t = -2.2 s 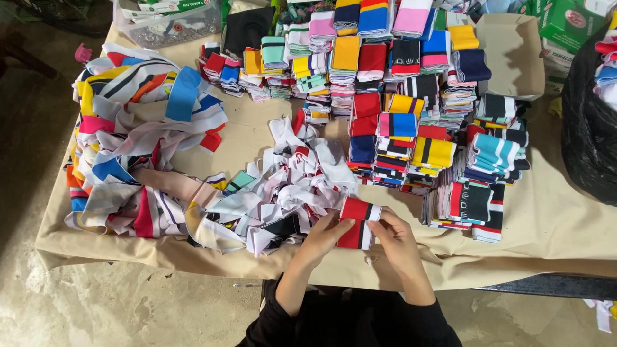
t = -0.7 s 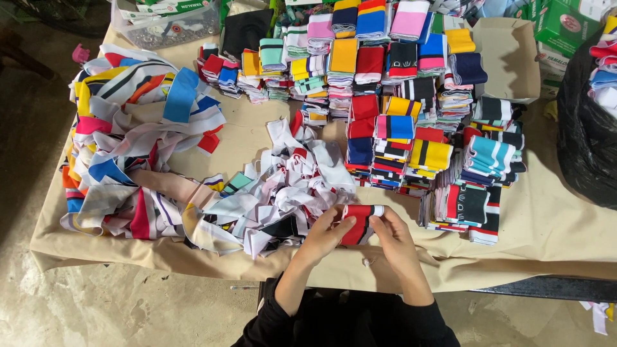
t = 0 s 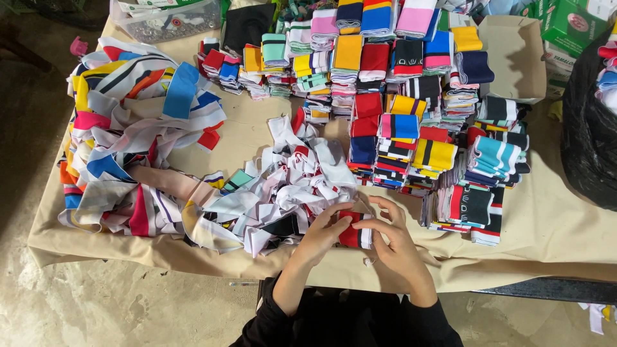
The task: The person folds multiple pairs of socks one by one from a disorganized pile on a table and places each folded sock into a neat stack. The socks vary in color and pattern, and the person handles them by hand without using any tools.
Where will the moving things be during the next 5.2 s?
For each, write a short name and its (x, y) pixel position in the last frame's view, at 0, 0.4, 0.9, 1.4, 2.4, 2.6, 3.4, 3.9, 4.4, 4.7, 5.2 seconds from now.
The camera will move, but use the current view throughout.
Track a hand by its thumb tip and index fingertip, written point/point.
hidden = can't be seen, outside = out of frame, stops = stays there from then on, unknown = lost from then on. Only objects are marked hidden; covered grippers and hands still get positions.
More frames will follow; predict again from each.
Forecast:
red sock with black and white stripes: (355, 230) (356, 225) (365, 222) (466, 206) (463, 202) (468, 202) stops
left hand: (346, 218)/(349, 205) (352, 218)/(353, 194) (364, 222)/(356, 200) (397, 228)/(400, 213) (455, 169)/(442, 183) (453, 175)/(434, 186) (423, 189)/(414, 193) (409, 200)/(406, 195) (377, 219)/(375, 206) (315, 207)/(318, 190) (277, 183)/(254, 171)
right hand: (375, 231)/(353, 227) (367, 225)/(360, 214) (377, 220)/(372, 218) (485, 206)/(478, 206) (479, 188)/(477, 196) (488, 189)/(479, 198) (465, 260)/(448, 255) (448, 233)/(435, 236) (450, 237)/(435, 241) (408, 241)/(399, 243) (364, 216)/(354, 214)

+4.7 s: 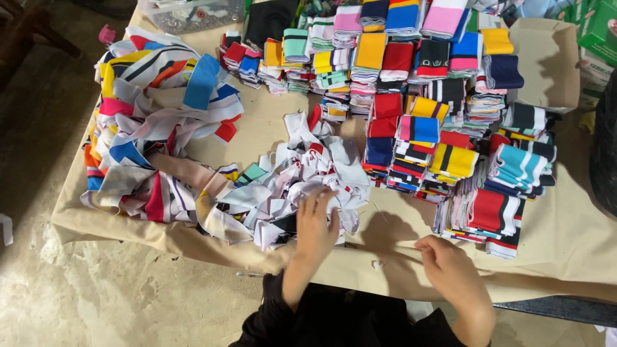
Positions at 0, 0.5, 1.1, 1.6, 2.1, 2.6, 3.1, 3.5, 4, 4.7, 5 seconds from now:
red sock with black and white stripes: hidden hidden (353, 217) (367, 215) (360, 238) (337, 199) (364, 207) (361, 208) (371, 221) (347, 231) (370, 226)
left hand: (332, 207)/(337, 190) (295, 180)/(273, 166) (348, 218)/(361, 208) (337, 213)/(332, 207) (369, 222)/(369, 209) (283, 178)/(273, 164) (343, 207)/(311, 182) (339, 228)/(329, 189) (354, 226)/(363, 216) (288, 184)/(292, 182) (352, 200)/(361, 206)
right hand: (426, 249)/(416, 250) (381, 220)/(372, 217) (355, 223)/(353, 200) (443, 222)/(450, 213) (364, 225)/(359, 224) (413, 235)/(413, 242) (344, 231)/(350, 210) (345, 232)/(354, 211) (377, 218)/(368, 220) (424, 215)/(420, 209) (387, 221)/(386, 210)

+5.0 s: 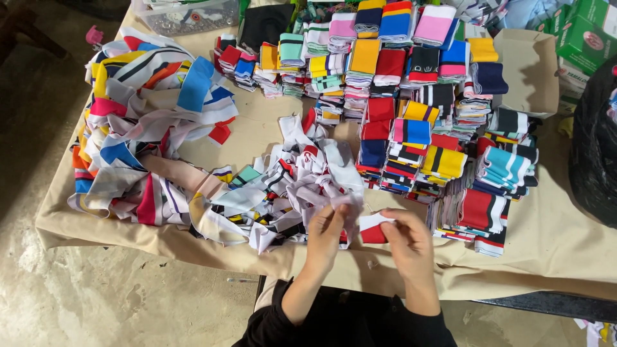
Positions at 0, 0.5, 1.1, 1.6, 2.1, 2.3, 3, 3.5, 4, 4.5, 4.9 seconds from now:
red sock with black and white stripes: (364, 229) (354, 221) (361, 223) (364, 225) (362, 221) (365, 224) (372, 194) (359, 181) (344, 171) (350, 175) (350, 182)
left hand: (347, 204)/(355, 210) (357, 216)/(365, 225) (355, 223)/(357, 225) (357, 221)/(361, 214) (358, 224)/(358, 216) (362, 226)/(363, 218) (372, 169)/(375, 165) (349, 141)/(352, 135) (306, 127)/(312, 117) (330, 136)/(331, 134) (339, 143)/(344, 144)
right hand: (381, 224)/(381, 213) (364, 217)/(358, 200) (370, 226)/(367, 208) (371, 224)/(367, 215) (373, 220)/(370, 211) (375, 220)/(371, 219) (361, 230)/(371, 226) (359, 225)/(374, 230) (369, 220)/(386, 226) (364, 219)/(365, 220) (372, 220)/(374, 206)

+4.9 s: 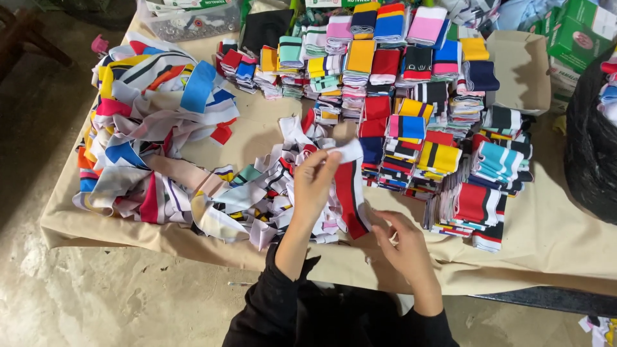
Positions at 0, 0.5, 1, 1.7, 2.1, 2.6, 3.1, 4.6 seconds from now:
red sock with black and white stripes: (350, 191) (364, 214) (367, 219) (368, 225) (367, 224) (368, 219) (365, 230) (364, 230)
left hand: (339, 152)/(344, 153) (365, 195)/(367, 195) (367, 213)/(365, 202) (357, 205)/(367, 207) (365, 213)/(368, 211) (369, 224)/(364, 207) (352, 209)/(366, 220) (358, 221)/(357, 206)
right hand: (373, 228)/(374, 214) (373, 214)/(371, 210) (371, 213)/(368, 203) (379, 214)/(372, 226) (379, 215)/(371, 199) (377, 218)/(373, 214) (385, 221)/(373, 223) (386, 228)/(378, 209)

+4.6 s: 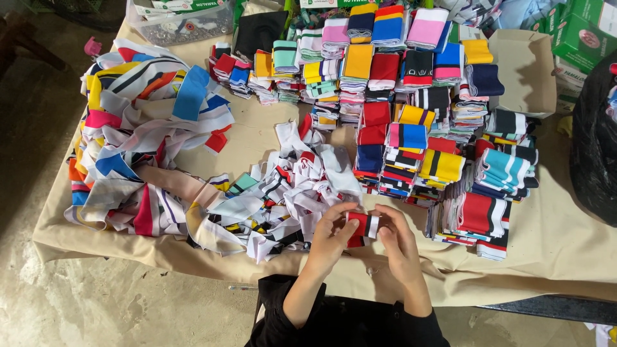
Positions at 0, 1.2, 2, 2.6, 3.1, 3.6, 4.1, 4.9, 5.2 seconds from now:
red sock with black and white stripes: (362, 228) (361, 228) (368, 236) (350, 187) (363, 155) (363, 156) (362, 154) (368, 147) (370, 145)
left hand: (356, 220)/(355, 204) (358, 224)/(361, 211) (349, 221)/(360, 220) (350, 191)/(343, 175) (365, 156)/(351, 141) (358, 159)/(350, 143) (353, 151)/(341, 145) (363, 140)/(365, 126) (362, 143)/(365, 124)
right hand: (384, 226)/(376, 207) (375, 232)/(369, 208) (381, 231)/(371, 226) (381, 228)/(377, 213) (378, 230)/(371, 217) stops

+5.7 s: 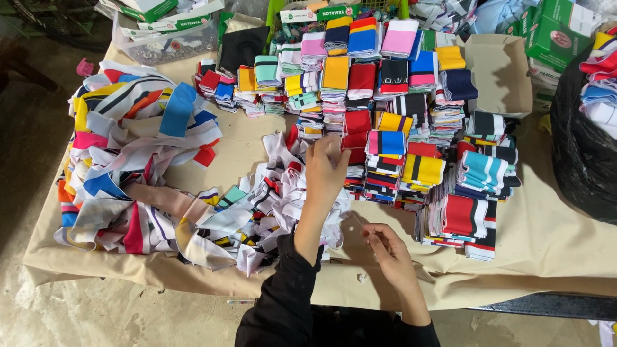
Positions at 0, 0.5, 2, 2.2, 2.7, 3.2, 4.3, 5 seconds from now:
white sock with thin dark stripes: hidden hidden hidden hidden (275, 196) (306, 210) (339, 242) (346, 235)
left hand: (348, 152)/(335, 136) (352, 156)/(346, 152) (290, 198)/(283, 187) (295, 200)/(252, 185) (277, 191)/(280, 191) (299, 211)/(302, 206) (339, 249)/(341, 226) (339, 229)/(336, 223)
right hand: (370, 235)/(363, 229) (370, 235)/(363, 228) (371, 232)/(365, 227) (370, 233)/(364, 228) (370, 235)/(363, 230) (332, 233)/(338, 205) (366, 243)/(358, 237) (345, 260)/(348, 241)

